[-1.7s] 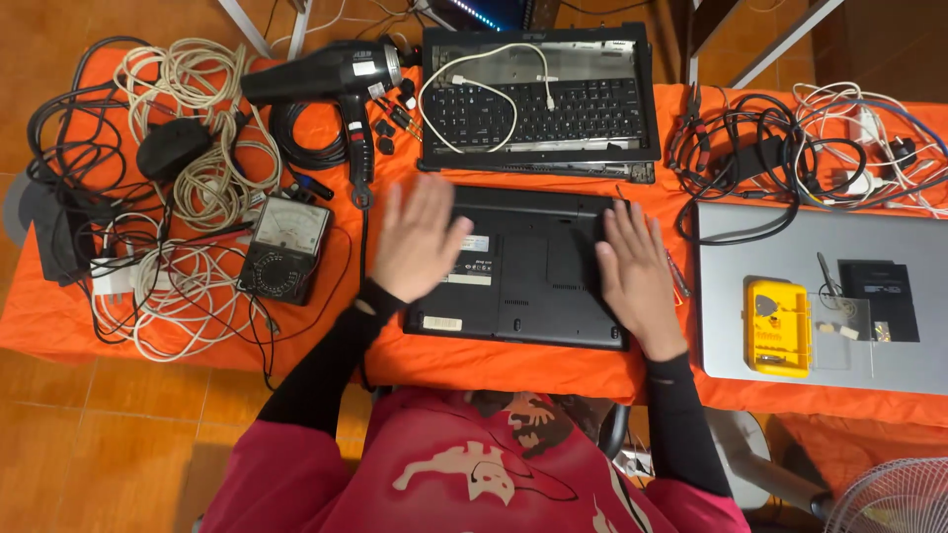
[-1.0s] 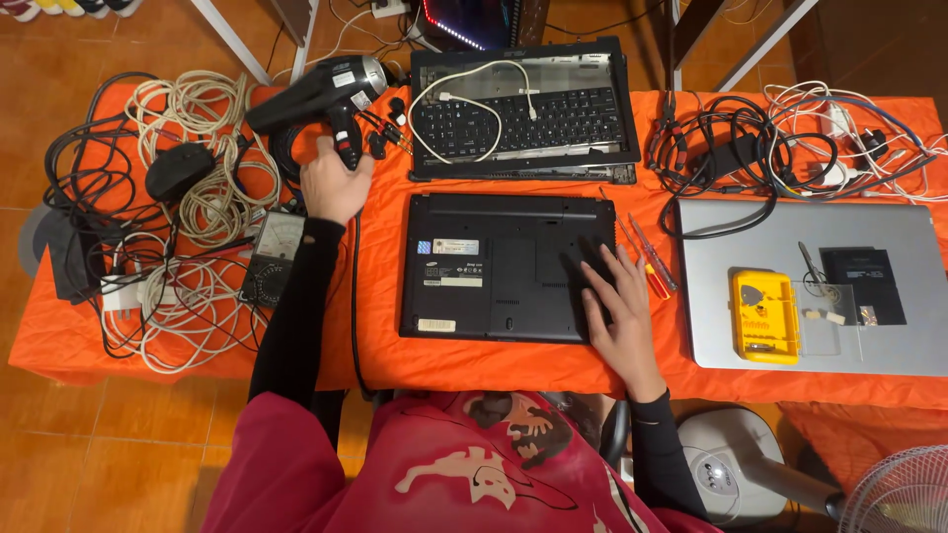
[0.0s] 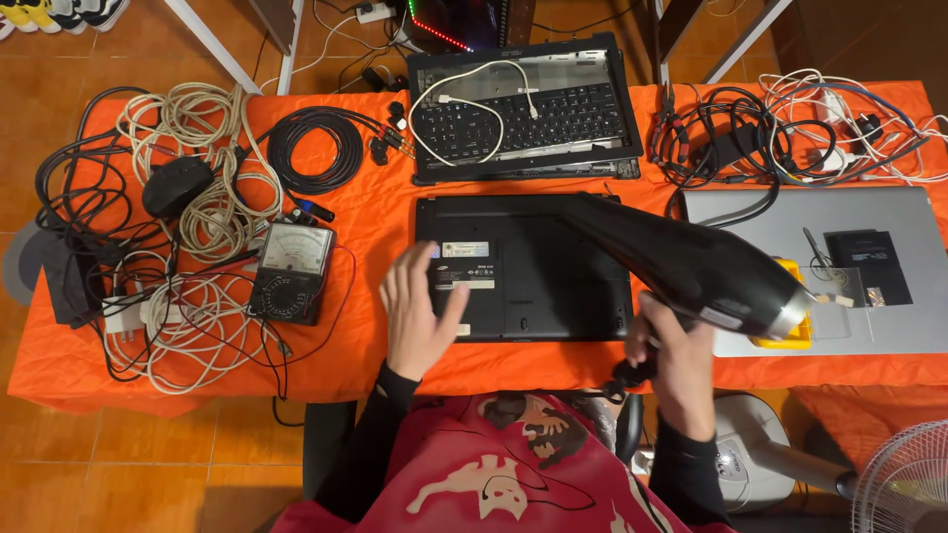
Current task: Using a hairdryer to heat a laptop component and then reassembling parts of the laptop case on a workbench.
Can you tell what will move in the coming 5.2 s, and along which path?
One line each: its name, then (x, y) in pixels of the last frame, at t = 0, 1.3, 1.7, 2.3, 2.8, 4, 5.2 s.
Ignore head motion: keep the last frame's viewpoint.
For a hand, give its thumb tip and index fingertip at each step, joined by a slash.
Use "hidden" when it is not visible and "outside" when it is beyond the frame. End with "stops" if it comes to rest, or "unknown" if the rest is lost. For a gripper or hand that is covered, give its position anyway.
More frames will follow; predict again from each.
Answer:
black hair dryer: (704, 274) (708, 265) (648, 252) (540, 223) (507, 215) (633, 381) (753, 300)
left hand: (466, 291)/(444, 253) (453, 282)/(418, 244) (451, 285)/(418, 244) (432, 282)/(411, 246) (422, 279)/(402, 242) (401, 279)/(399, 244) (416, 284)/(417, 248)
right hand: (643, 295)/(643, 314) (666, 291)/(671, 298) (617, 282)/(618, 289) (524, 261)/(527, 266) (497, 259)/(495, 257) (618, 422)/(610, 393) (711, 327)/(713, 337)

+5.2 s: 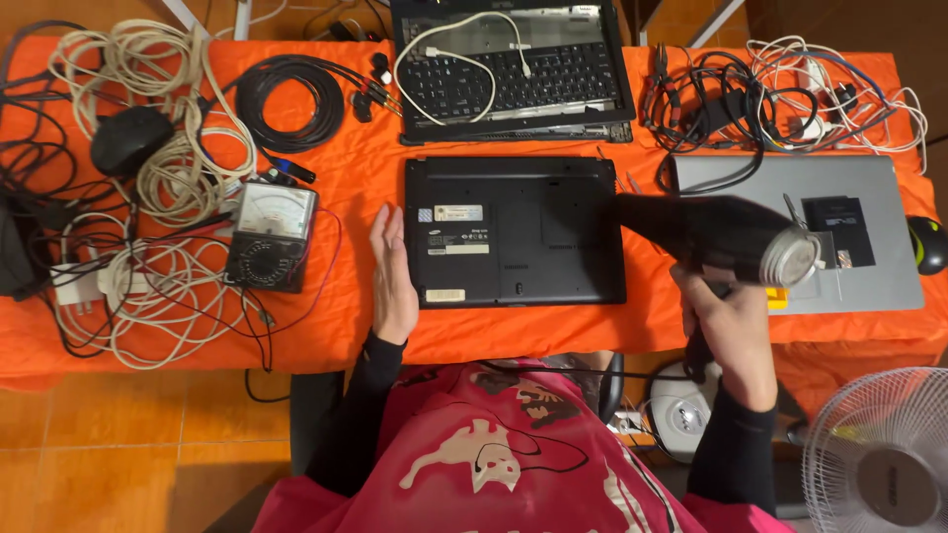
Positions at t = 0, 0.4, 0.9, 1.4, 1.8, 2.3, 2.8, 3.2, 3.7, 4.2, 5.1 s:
black hair dryer: (723, 237) (672, 187) (661, 200) (664, 236) (660, 241) (613, 251) (549, 236) (535, 223) (504, 144) (380, 59) (317, 84)
left hand: (391, 241)/(389, 206) (393, 241)/(400, 207) (394, 239)/(397, 205) (393, 238)/(394, 204) (394, 237)/(395, 203) (394, 237)/(394, 203) (400, 241)/(400, 207) (399, 242)/(394, 206) (401, 242)/(390, 206) (396, 282)/(391, 233) (378, 259)/(345, 224)
right hand: (680, 273)/(682, 282) (637, 225)/(646, 252) (620, 239)/(625, 244) (621, 273)/(624, 271) (616, 278)/(621, 279) (587, 292)/(585, 282) (536, 284)/(531, 271) (518, 270)/(519, 269) (486, 195)/(498, 219) (377, 99)/(391, 125) (309, 117)/(339, 140)

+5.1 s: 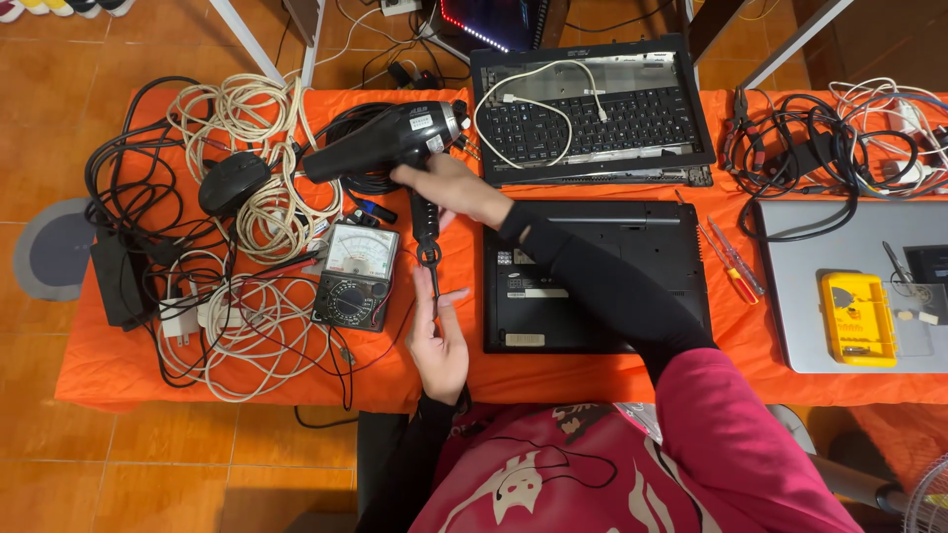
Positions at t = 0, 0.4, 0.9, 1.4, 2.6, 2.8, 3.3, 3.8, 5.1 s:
left hand: (449, 299)/(421, 265) (445, 304)/(417, 267) (521, 226)/(518, 193) (527, 211)/(528, 196) (527, 220)/(528, 203) (526, 219)/(530, 202) (525, 220)/(528, 203) (524, 219)/(521, 194) (521, 216)/(509, 193)
right hand: (394, 168)/(415, 187) (544, 176)/(532, 170) (645, 190)/(642, 185) (637, 199)/(635, 194) stops

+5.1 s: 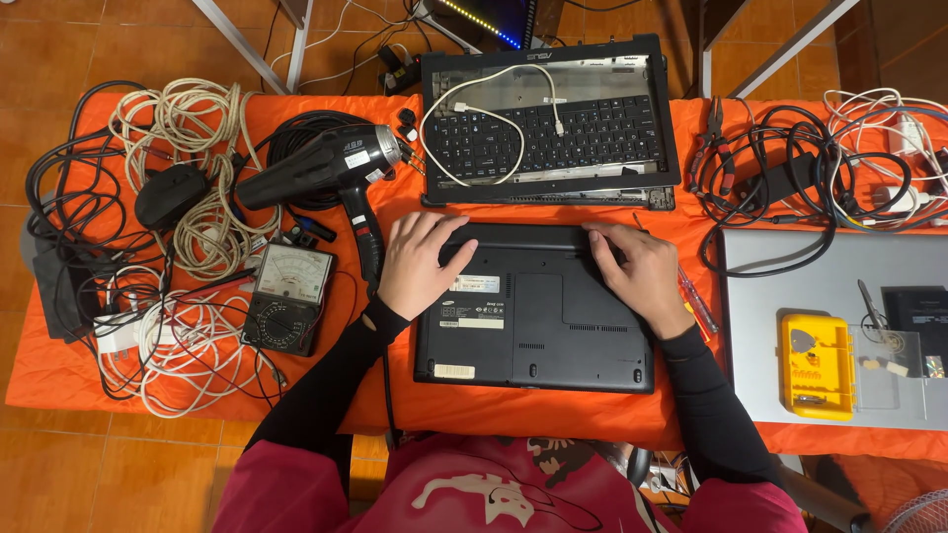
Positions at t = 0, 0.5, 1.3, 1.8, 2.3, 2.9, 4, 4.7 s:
left hand: (472, 244)/(462, 219) (472, 244)/(462, 219) (473, 244)/(462, 218) (472, 243)/(463, 214) (470, 245)/(470, 218) (470, 246)/(470, 219) (472, 245)/(471, 220) (485, 270)/(485, 222)
right hand: (593, 234)/(591, 228) (592, 233)/(590, 227) (592, 234)/(588, 227) (600, 226)/(596, 217) (598, 228)/(596, 218) (595, 231)/(593, 222) (595, 232)/(592, 224) (582, 252)/(580, 231)

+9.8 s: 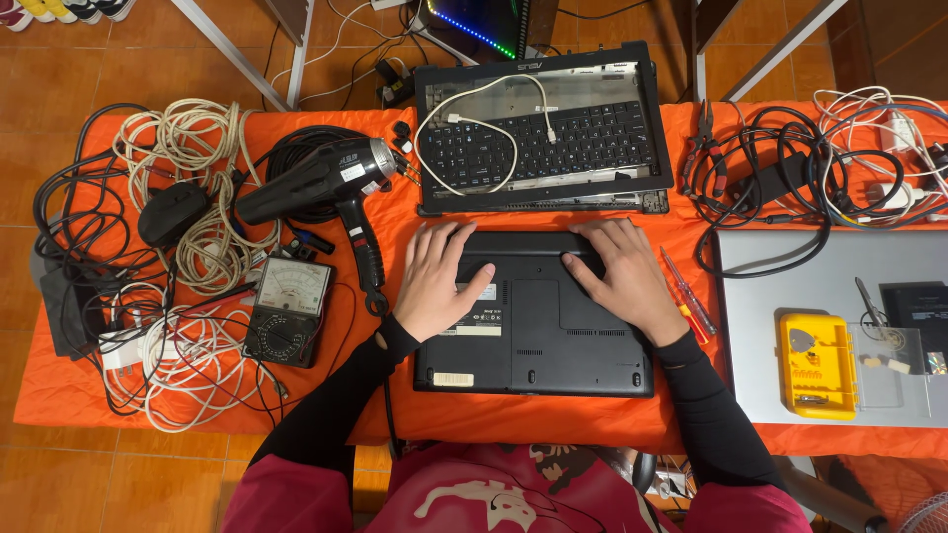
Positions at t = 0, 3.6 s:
right hand: (566, 261)/(576, 226) (578, 235)/(583, 206)

